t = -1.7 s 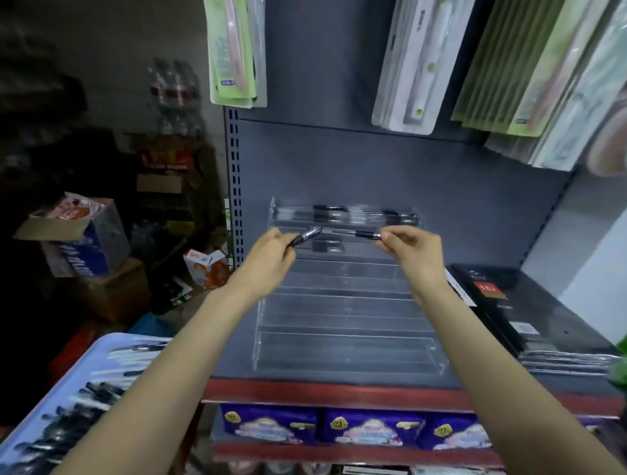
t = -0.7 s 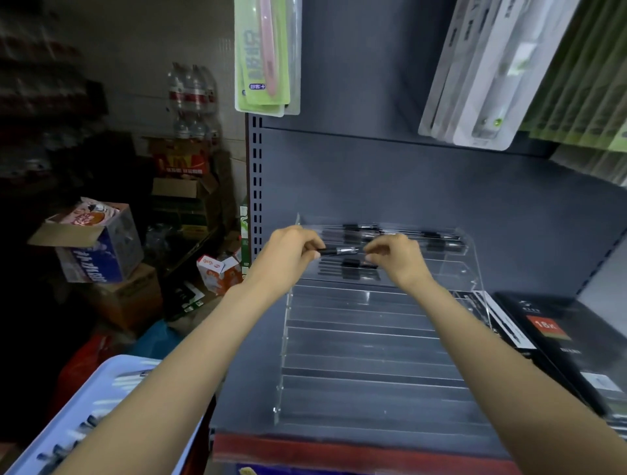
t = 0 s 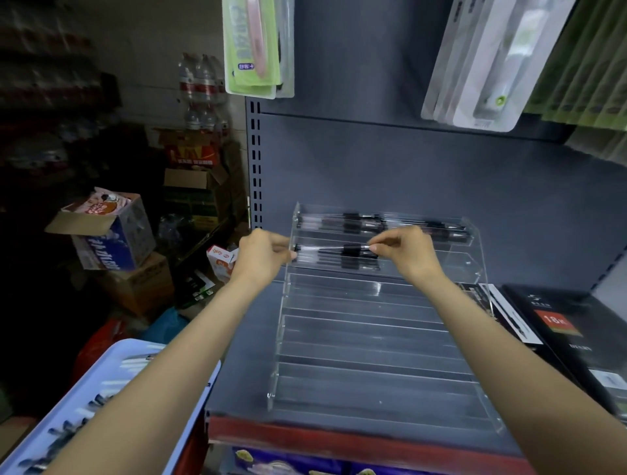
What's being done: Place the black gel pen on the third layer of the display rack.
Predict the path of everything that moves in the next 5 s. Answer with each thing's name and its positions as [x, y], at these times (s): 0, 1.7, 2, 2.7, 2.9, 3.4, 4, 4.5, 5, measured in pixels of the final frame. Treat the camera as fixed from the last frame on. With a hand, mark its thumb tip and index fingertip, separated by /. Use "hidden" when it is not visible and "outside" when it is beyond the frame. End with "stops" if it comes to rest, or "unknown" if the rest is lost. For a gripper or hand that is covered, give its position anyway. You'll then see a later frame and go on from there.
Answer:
black gel pen: hidden [155, 356] [155, 356] [168, 376] [168, 381] [104, 341] [223, 268] [362, 240] [340, 255]
black gel pen: hidden [151, 389] [151, 389] [154, 388] [151, 387] [138, 337] [259, 270] [308, 235] [308, 235]

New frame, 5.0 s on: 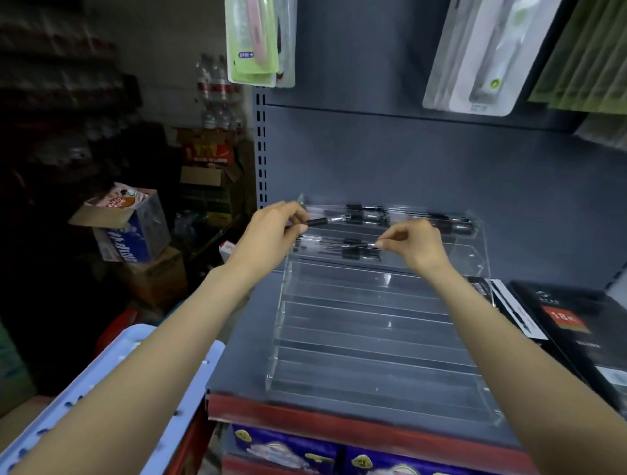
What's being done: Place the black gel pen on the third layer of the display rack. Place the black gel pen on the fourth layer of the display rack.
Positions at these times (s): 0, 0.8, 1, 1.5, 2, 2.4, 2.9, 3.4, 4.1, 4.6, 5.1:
black gel pen: [310, 223] [323, 230] [340, 233] [344, 243] [345, 244] hidden hidden hidden hidden hidden hidden
black gel pen: hidden hidden hidden hidden hidden hidden hidden hidden [148, 392] [139, 389] [140, 341]
black gel pen: hidden hidden hidden hidden hidden hidden hidden hidden [135, 389] [127, 382] [117, 338]
black gel pen: hidden hidden hidden hidden hidden hidden hidden hidden [114, 385] [95, 372] [90, 325]
left hand: [304, 223]/[307, 216] [316, 227]/[324, 221] [339, 230]/[346, 225] [328, 242]/[332, 240] [326, 243]/[328, 244] [245, 234]/[251, 229] [69, 348]/[82, 346] [99, 380]/[120, 369] [100, 381]/[109, 381] [98, 367]/[96, 368] [87, 317]/[92, 324]
right hand: [375, 242]/[376, 242] [379, 221]/[375, 220] [367, 227]/[362, 224] [369, 243]/[365, 243] [368, 249]/[365, 247] [290, 227]/[283, 223] [131, 351]/[136, 347] [140, 395]/[154, 392] [143, 395]/[151, 390] [128, 390]/[140, 381] [115, 354]/[131, 347]

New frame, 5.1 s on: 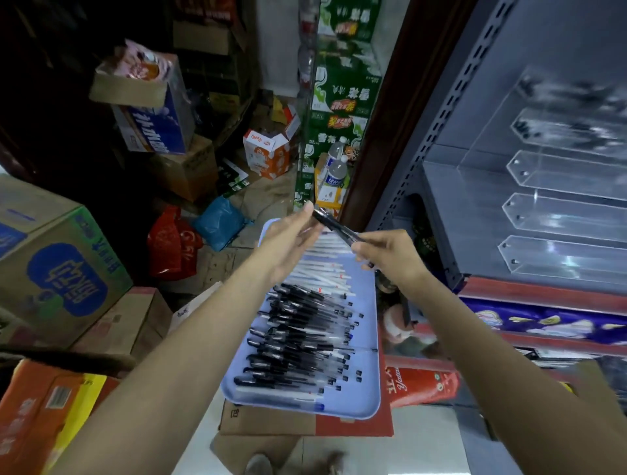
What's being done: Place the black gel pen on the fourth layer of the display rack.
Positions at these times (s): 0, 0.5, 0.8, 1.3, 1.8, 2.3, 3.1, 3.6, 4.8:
black gel pen: [343, 232] [477, 203] outside outside outside [619, 145] outside outside hidden
black gel pen: [341, 229] [490, 192] outside outside outside outside outside outside outside
black gel pen: [318, 216] [480, 191] outside outside outside outside outside outside outside
left hand: [312, 208]/[320, 215] [505, 181]/[513, 188] outside outside outside outside outside outside outside
right hand: [354, 244]/[352, 238] [504, 214]/[497, 217] outside outside outside outside outside outside outside

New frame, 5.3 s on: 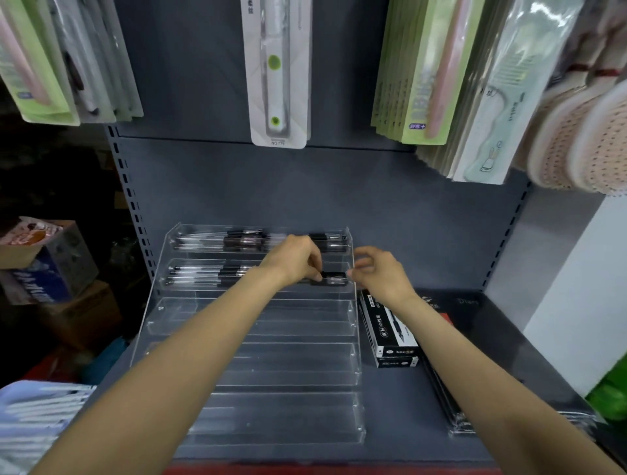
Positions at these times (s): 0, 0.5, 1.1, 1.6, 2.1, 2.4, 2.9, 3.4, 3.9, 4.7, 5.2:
black gel pen: hidden hidden hidden hidden outside outside [77, 345] [285, 277] [306, 276] stops
black gel pen: hidden hidden hidden hidden outside outside [44, 378] [260, 270] [288, 268] [278, 264] [258, 257]
left hand: [320, 277]/[320, 270] [171, 317]/[176, 300] outside outside outside outside [54, 362]/[56, 379] [266, 279]/[257, 290] [287, 272]/[284, 267] [280, 270]/[274, 274] [256, 261]/[252, 270]
right hand: [348, 272]/[351, 253] [202, 320]/[191, 305] outside outside outside outside [72, 346]/[89, 325] [321, 272]/[321, 269] [353, 263]/[360, 252] [332, 280]/[331, 278] [330, 277]/[337, 276]

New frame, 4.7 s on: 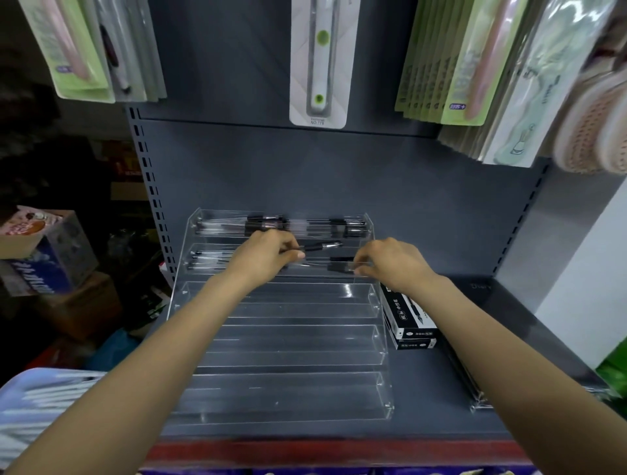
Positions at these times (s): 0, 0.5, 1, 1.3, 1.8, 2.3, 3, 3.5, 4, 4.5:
black gel pen: [302, 248] [283, 240] [276, 242] [323, 258] [324, 265] hidden hidden hidden hidden hidden
black gel pen: hidden hidden hidden hidden hidden hidden hidden outside outside [3, 326]
black gel pen: hidden hidden hidden hidden hidden hidden hidden outside outside [21, 334]
left hand: [304, 253]/[298, 257] [281, 244]/[277, 253] [274, 246]/[269, 254] [309, 249]/[319, 252] [293, 260]/[301, 254] [261, 255]/[271, 243] outside outside outside [41, 334]/[10, 357]
right hand: [355, 264]/[352, 262] [353, 261]/[358, 261] [339, 259]/[340, 257] [379, 247]/[377, 233] [349, 266]/[341, 252] [318, 262]/[313, 251] outside outside outside [35, 339]/[74, 307]

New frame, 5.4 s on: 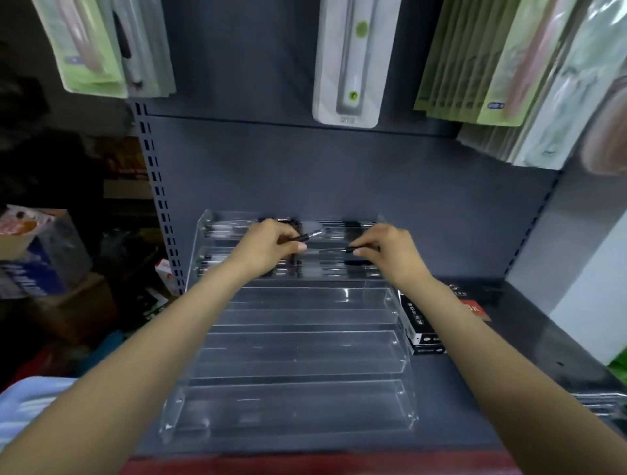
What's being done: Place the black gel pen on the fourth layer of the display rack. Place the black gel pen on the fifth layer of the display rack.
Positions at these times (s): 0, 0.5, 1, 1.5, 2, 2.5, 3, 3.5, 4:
black gel pen: [338, 250] [337, 261] [348, 261] hidden hidden hidden hidden hidden hidden
black gel pen: [289, 241] [296, 238] [340, 240] [340, 257] [342, 260] [340, 260] hidden hidden hidden
left hand: [307, 244]/[298, 252] [298, 239]/[307, 231] [332, 246]/[336, 237] [314, 253]/[322, 251] [328, 269]/[325, 255] [317, 255]/[322, 242] [14, 410]/[35, 397] outside outside
right hand: [354, 250]/[350, 243] [364, 254]/[347, 252] [366, 242]/[359, 234] [381, 251]/[364, 246] [363, 260]/[361, 252] [351, 260]/[350, 244] [54, 409]/[58, 398] outside outside

